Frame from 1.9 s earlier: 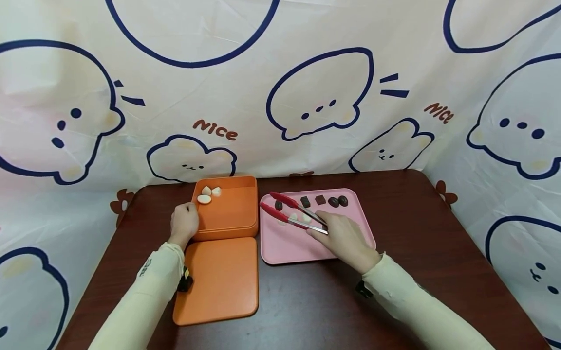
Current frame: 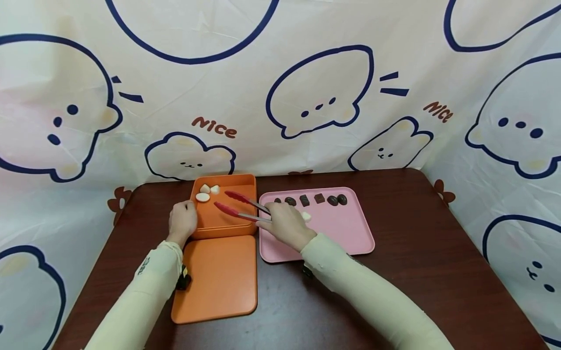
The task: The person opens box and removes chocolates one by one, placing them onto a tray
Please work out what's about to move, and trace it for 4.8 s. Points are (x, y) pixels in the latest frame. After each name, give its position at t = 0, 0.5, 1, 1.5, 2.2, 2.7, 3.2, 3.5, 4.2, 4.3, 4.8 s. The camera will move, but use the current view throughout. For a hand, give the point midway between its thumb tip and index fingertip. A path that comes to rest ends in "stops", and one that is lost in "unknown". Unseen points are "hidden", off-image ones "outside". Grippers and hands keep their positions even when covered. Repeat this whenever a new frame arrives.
red-tipped metal tongs: (245, 209) (234, 210) (231, 208) (226, 206) (224, 207) (224, 208) (227, 207) (231, 208) (232, 210) (234, 211) (244, 216)
oval white chocolate: (202, 197) (202, 197) (202, 197) (202, 197) (202, 197) (203, 199) (204, 197) (205, 196) (204, 196) (205, 198) (217, 202)
right hand: (255, 220) (244, 221) (241, 219) (234, 217) (230, 211) (231, 213) (234, 217) (237, 218) (243, 219) (244, 220) (257, 227)

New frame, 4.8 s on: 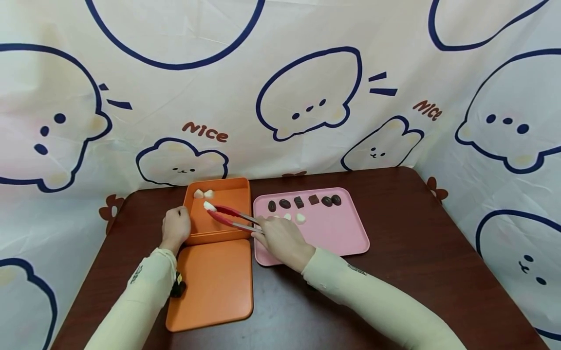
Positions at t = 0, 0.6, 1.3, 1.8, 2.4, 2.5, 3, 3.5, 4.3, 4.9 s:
red-tipped metal tongs: (238, 220) (254, 223) (277, 225) (297, 228) (315, 229) (320, 229) (337, 228) (342, 231) (345, 227) (346, 223)
oval white chocolate: (209, 206) (224, 208) (246, 209) (265, 210) (283, 210) (287, 209) (307, 207) (313, 210) (313, 213) (315, 215)
right hand: (250, 230) (266, 232) (288, 233) (308, 242) (325, 244) (329, 243) (348, 243) (354, 247) (357, 243) (359, 241)

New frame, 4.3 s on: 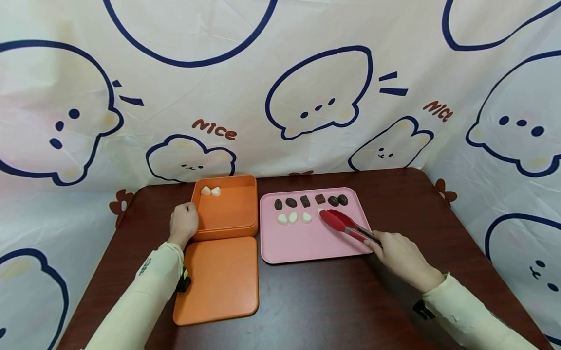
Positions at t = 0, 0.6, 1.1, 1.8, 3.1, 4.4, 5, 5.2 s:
red-tipped metal tongs: (352, 227) (353, 223) (345, 221) (322, 214) (277, 208) (241, 207) (236, 205) (234, 204)
right hand: (364, 244) (366, 241) (355, 235) (331, 229) (287, 221) (249, 221) (242, 221) (240, 218)

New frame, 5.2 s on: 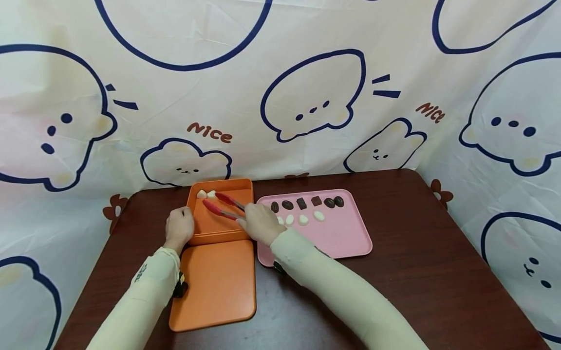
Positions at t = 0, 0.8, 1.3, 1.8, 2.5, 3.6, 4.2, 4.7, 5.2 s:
red-tipped metal tongs: (230, 207) (228, 203) (227, 202) (225, 203) (225, 202) (236, 211) (247, 215) (266, 217) (281, 218)
heart-shaped white chocolate: (211, 194) (211, 194) (211, 194) (211, 194) (209, 192) (212, 198) (224, 202) (239, 203) (253, 203)
right hand: (237, 221) (232, 215) (229, 215) (229, 215) (231, 215) (246, 223) (259, 228) (277, 230) (291, 231)

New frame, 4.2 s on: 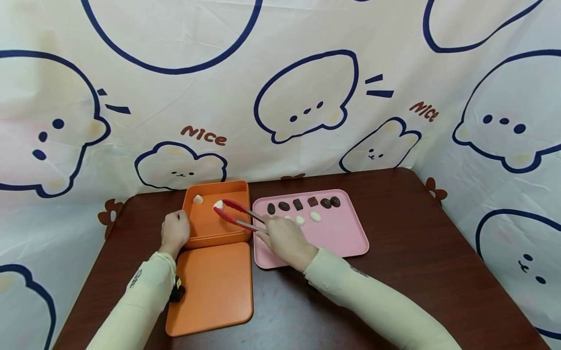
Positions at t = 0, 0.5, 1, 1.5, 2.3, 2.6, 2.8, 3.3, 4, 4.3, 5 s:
red-tipped metal tongs: (243, 217) (262, 218) (277, 220) (293, 221) (332, 225) (347, 227) (354, 228) (353, 230) (330, 220) (315, 217) (281, 211)
heart-shaped white chocolate: (219, 204) (235, 205) (248, 205) (264, 206) (303, 206) (320, 207) (328, 209) (328, 213) stops
right hand: (255, 230) (273, 231) (287, 232) (303, 233) (344, 243) (357, 242) (364, 244) (364, 246) (342, 238) (326, 233) (290, 224)

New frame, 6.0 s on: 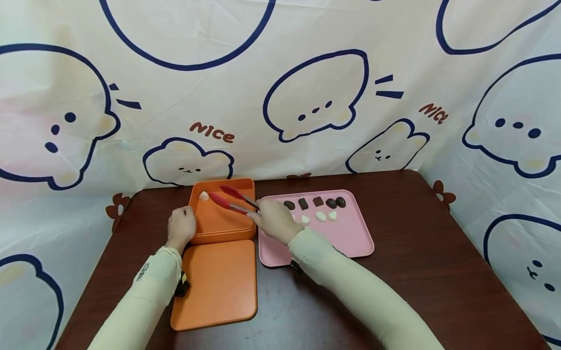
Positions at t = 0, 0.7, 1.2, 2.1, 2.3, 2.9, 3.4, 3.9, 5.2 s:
red-tipped metal tongs: (238, 202) (224, 203) (220, 202) (224, 203) (227, 203) (240, 205) (253, 210) (274, 212) (345, 228)
small ridged white chocolate: (203, 195) (203, 195) (203, 195) (205, 192) (206, 192) (215, 192) (227, 195) (246, 196) (313, 204)
right hand: (247, 215) (231, 216) (228, 216) (231, 214) (236, 215) (250, 218) (265, 221) (285, 224) (355, 241)

